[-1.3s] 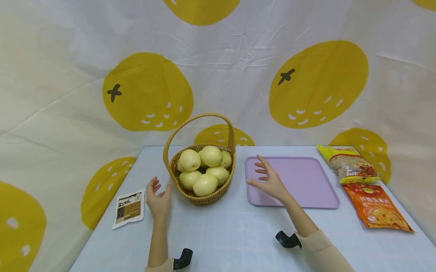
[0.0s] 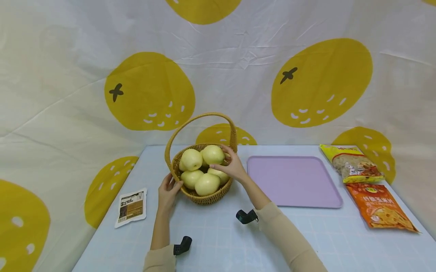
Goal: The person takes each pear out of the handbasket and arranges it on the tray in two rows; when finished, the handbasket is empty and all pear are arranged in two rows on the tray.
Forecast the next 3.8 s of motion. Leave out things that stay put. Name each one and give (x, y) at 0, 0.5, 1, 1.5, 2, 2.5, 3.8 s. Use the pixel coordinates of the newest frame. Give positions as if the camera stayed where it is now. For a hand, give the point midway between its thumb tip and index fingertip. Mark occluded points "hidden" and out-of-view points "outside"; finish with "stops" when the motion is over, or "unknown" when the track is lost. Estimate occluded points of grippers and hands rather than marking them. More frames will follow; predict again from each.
pale yellow pear: (213, 156) (211, 156) (207, 159) (219, 158) (252, 155) (261, 159) (256, 158)
right hand: (216, 155) (213, 155) (208, 158) (223, 157) (257, 155) (265, 159) (260, 159)

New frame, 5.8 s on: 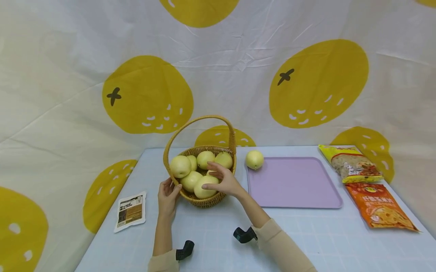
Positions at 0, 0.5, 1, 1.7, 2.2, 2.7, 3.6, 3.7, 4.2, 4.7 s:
pale yellow pear: (206, 187) (206, 187) (206, 187) (207, 187) (206, 186) (210, 180) (270, 158) (273, 157) stops
right hand: (205, 175) (203, 184) (205, 183) (205, 185) (204, 184) (209, 179) (272, 154) (277, 152) (278, 152) (276, 155)

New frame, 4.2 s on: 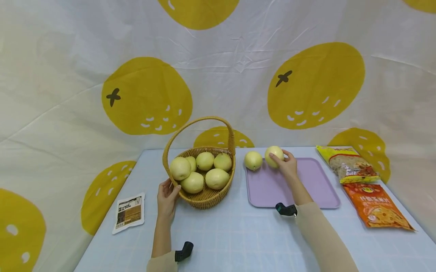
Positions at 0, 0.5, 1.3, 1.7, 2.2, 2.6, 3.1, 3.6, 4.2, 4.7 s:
right hand: (277, 153) (274, 155) (275, 153) (248, 154) (203, 164) (184, 169) (180, 170) (181, 167) (182, 169) (189, 167)

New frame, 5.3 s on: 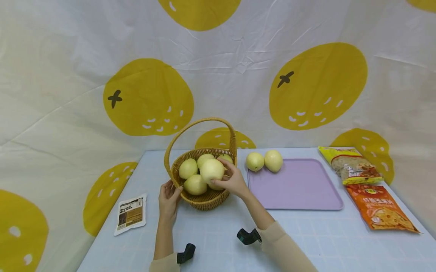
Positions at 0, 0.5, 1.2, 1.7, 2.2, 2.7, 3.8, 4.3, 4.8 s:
pale yellow pear: (212, 172) (237, 169) (287, 161) (294, 163) stops
right hand: (214, 171) (239, 170) (292, 162) (300, 163) (298, 163) (299, 163) (286, 162) (241, 166) (216, 171)

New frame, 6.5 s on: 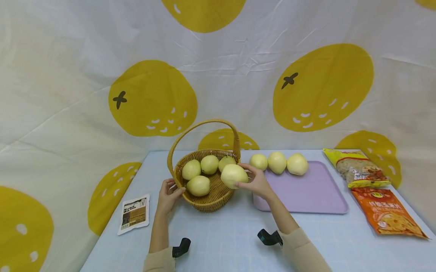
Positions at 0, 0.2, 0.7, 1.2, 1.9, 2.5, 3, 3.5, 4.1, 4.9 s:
pale yellow pear: (234, 176) (250, 175) (288, 175) (321, 172) (322, 168) (319, 166) stops
right hand: (237, 175) (253, 175) (293, 175) (330, 170) (331, 167) (327, 163) (326, 164) (327, 164) (334, 169) (288, 150)

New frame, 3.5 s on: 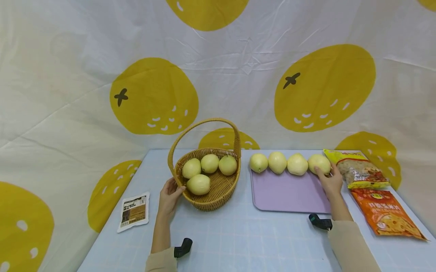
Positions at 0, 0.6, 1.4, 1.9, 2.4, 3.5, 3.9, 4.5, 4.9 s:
pale yellow pear: (198, 184) (198, 184) (198, 184) (198, 184) (198, 184) (196, 186) (197, 188) (196, 179) (204, 170)
right hand: (328, 165) (334, 169) (288, 150) (243, 151) (207, 175) (197, 186) (198, 187) (199, 177) (208, 169)

